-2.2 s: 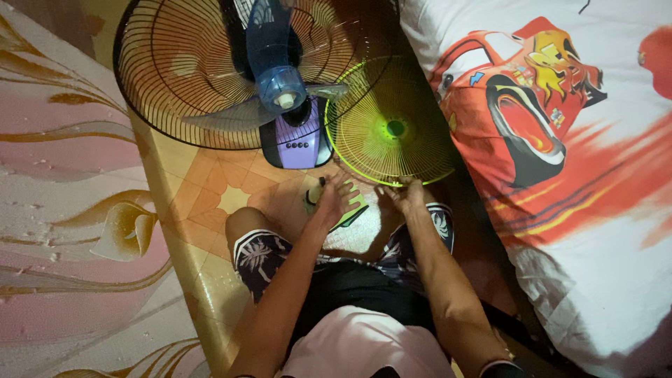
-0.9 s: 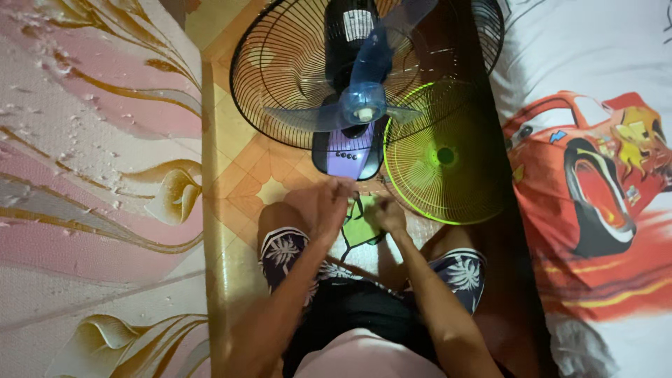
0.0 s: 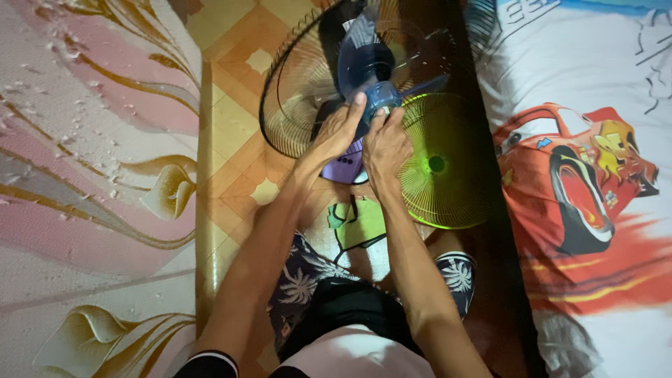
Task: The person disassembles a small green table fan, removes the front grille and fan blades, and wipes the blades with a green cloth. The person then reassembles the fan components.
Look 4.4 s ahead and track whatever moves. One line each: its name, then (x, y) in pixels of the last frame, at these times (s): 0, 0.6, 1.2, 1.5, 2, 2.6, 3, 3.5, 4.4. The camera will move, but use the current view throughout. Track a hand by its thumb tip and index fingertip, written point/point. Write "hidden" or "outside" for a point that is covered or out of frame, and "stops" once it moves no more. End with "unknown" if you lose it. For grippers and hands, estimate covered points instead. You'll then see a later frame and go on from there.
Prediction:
translucent blue fan blade: (379, 98) (375, 100) (375, 99) (373, 102) (369, 102) (368, 103) (367, 102) (372, 110) (369, 113)
white blade cap nut: (383, 110) (379, 114) (380, 111) (376, 115) (372, 115) (373, 116) (372, 115) (376, 122) (373, 126)
left hand: (360, 96)/(366, 91) (353, 100)/(361, 103) (352, 97)/(358, 100) (350, 97)/(353, 99) (345, 101)/(356, 95) (347, 103)/(352, 127) (344, 103)/(354, 123) (352, 113)/(351, 142) (347, 116)/(354, 133)
right hand: (380, 109)/(389, 117) (387, 110)/(374, 125) (402, 107)/(369, 132) (411, 112)/(376, 128) (402, 111)/(374, 126) (390, 116)/(368, 135) (382, 112)/(377, 125) (374, 126)/(378, 138) (386, 124)/(379, 136)

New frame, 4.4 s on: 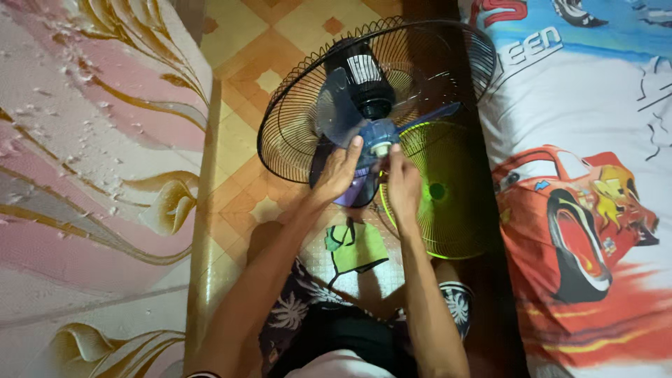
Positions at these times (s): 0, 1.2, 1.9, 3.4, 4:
translucent blue fan blade: (377, 135) (377, 138) (376, 137) (369, 146) (388, 204)
white blade cap nut: (381, 149) (382, 150) (380, 151) (371, 158) hidden
left hand: (356, 139)/(362, 154) (368, 156)/(362, 131) (366, 151)/(363, 130) (361, 158)/(355, 134) (378, 205)/(378, 188)
right hand: (395, 148)/(387, 158) (381, 157)/(390, 161) (381, 155)/(389, 164) (377, 162)/(371, 171) (406, 224)/(398, 229)

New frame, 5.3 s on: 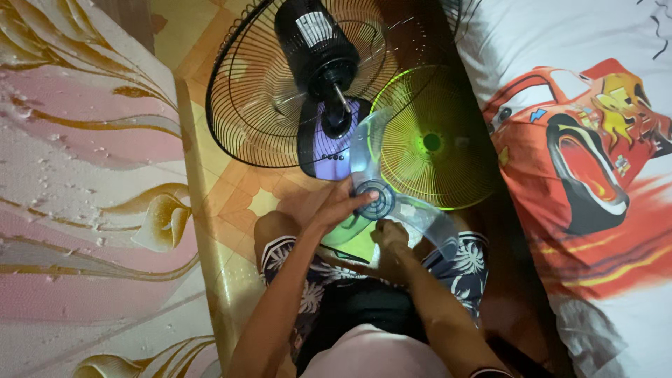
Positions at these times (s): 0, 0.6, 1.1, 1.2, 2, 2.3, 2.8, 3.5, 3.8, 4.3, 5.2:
translucent blue fan blade: (374, 198) (372, 187) (364, 189) (362, 190) (370, 200) (372, 206) (367, 191) (367, 182) (378, 186) (382, 199) (388, 192)
green cloth: (351, 239) (368, 234) (525, 237) (530, 262) hidden hidden (532, 311) (530, 312) (525, 309) (503, 274) (506, 282)
left hand: (376, 195)/(376, 177) (376, 187)/(377, 168) (368, 183)/(360, 172) (368, 182)/(363, 172) (381, 190)/(369, 180) (383, 195)/(374, 188) (373, 177)/(365, 167) (379, 169)/(373, 160) (388, 174)/(379, 164) (396, 188)/(380, 173) (398, 179)/(389, 167)
right hand: (371, 234)/(379, 225) (379, 211)/(374, 211) (480, 170)/(483, 180) (492, 155)/(488, 177) (406, 224)/(408, 185) (408, 222)/(412, 201) (441, 233)/(444, 224) (428, 234)/(428, 229) (423, 229)/(423, 225) (400, 230)/(408, 219) (419, 223)/(419, 218)

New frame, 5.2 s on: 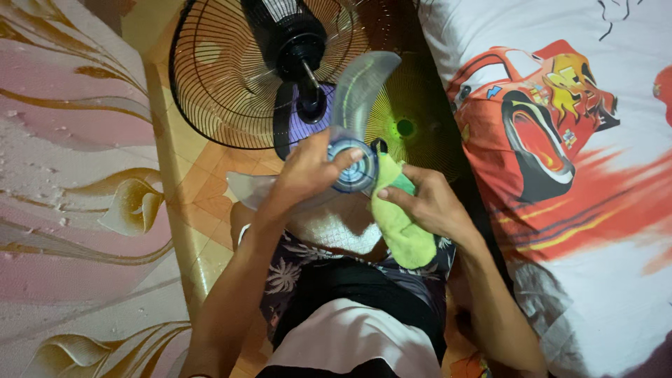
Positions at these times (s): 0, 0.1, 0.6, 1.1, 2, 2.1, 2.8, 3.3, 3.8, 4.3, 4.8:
translucent blue fan blade: (351, 166) (353, 171) (341, 153) (384, 144) (357, 155) (361, 162) (337, 175) (341, 177) (341, 177) (345, 173) (348, 173)
green cloth: (399, 215) (394, 216) (408, 219) (400, 209) (455, 165) (446, 149) (457, 130) (388, 145) (394, 140) (417, 135) (444, 134)
left hand: (359, 152)/(351, 141) (368, 154)/(353, 139) (345, 142)/(340, 133) (348, 161)/(343, 144) (350, 157)/(353, 138) (350, 163)/(358, 147) (328, 177)/(334, 160) (331, 177)/(338, 167) (331, 174)/(329, 155) (336, 176)/(342, 165) (342, 171)/(350, 161)
right hand: (383, 193)/(384, 189) (377, 191)/(379, 182) (397, 203)/(398, 193) (400, 180)/(396, 171) (481, 143)/(479, 138) (469, 138)/(474, 126) (479, 91)/(483, 109) (377, 161)/(379, 141) (384, 152)/(392, 139) (404, 141)/(414, 129) (428, 139)/(437, 134)

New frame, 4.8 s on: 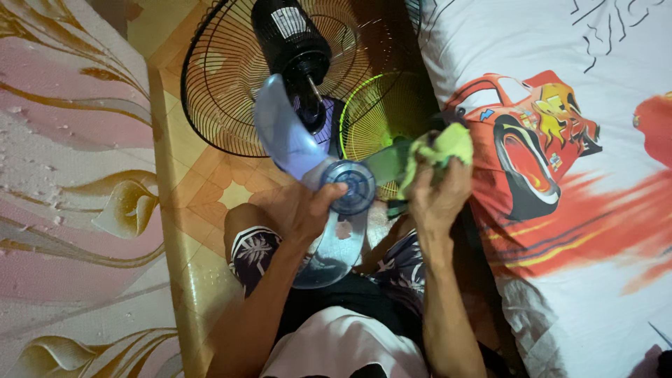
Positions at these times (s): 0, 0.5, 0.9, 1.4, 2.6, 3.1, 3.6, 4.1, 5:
translucent blue fan blade: (348, 188) (350, 184) (345, 184) (338, 180) (327, 168) (301, 151) (296, 145) (303, 151) (297, 153)
green cloth: (439, 152) (452, 152) (427, 152) (419, 154) (366, 138) (383, 159) (372, 160) (341, 171) (353, 192)
left hand: (342, 185)/(350, 176) (344, 185)/(352, 178) (340, 181)/(346, 171) (316, 158)/(336, 168) (329, 164)/(338, 165) (309, 154)/(305, 146) (300, 154)/(292, 150) (310, 154)/(306, 147) (295, 160)/(300, 151)
right hand: (424, 157)/(432, 152) (439, 149)/(448, 147) (417, 160)/(429, 161) (412, 170)/(424, 167) (381, 162)/(393, 138) (453, 179)/(422, 171) (427, 175)/(409, 178) (423, 155)/(393, 153) (381, 199)/(370, 190)

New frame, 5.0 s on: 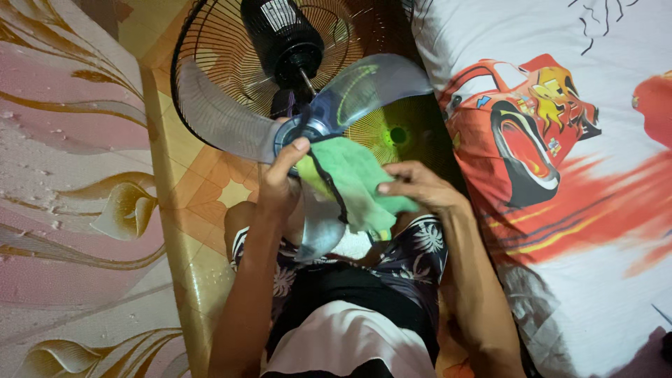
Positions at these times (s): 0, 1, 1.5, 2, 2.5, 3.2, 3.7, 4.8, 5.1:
translucent blue fan blade: (299, 141) (323, 159) (334, 162) (348, 159) (342, 162) (348, 151) (346, 155) (352, 159) (338, 159)
green cloth: (354, 184) (395, 180) (404, 180) (369, 168) (369, 170) (368, 201) (363, 194) (391, 169) (367, 167)
left hand: (297, 147)/(302, 138) (315, 149)/(314, 136) (309, 143)/(324, 147) (330, 137)/(342, 141) (322, 140)/(341, 145) (347, 153)/(340, 125) (330, 145)/(342, 132) (326, 135)/(347, 138) (326, 137)/(347, 142)
right hand: (382, 191)/(371, 182) (417, 159)/(407, 151) (418, 162)/(416, 145) (359, 199)/(366, 173) (357, 195)/(354, 174) (371, 179)/(361, 175) (361, 179)/(353, 171) (374, 170)/(384, 157) (346, 212)/(353, 177)

